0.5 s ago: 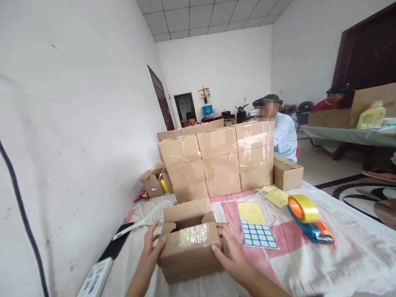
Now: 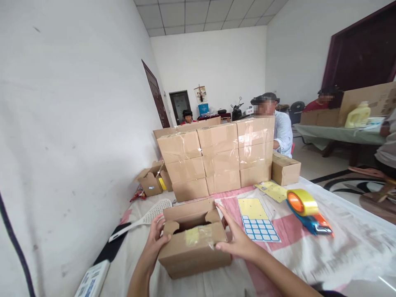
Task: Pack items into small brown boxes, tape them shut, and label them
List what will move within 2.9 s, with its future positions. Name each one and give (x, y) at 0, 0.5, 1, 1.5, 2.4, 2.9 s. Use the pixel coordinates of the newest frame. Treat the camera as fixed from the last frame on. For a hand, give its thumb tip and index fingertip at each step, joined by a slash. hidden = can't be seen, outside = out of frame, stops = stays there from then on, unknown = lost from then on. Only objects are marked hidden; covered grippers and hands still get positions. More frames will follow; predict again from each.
small brown cardboard box: (194, 243) (201, 241) (197, 239) (199, 246) (202, 244) (202, 244)
tape dispenser with yellow tape roll: (307, 211) (307, 211) (304, 211) (280, 215) (285, 216) (270, 239)
left hand: (170, 231)/(162, 212) (197, 234)/(192, 221) (215, 231)/(202, 220) (226, 241)/(219, 226) (271, 266)/(266, 276) (271, 260)/(273, 262)
right hand: (216, 247)/(218, 205) (256, 225)/(255, 206) (305, 211)/(305, 207) (279, 210)/(278, 212) (298, 210)/(292, 220) (281, 232)/(276, 243)

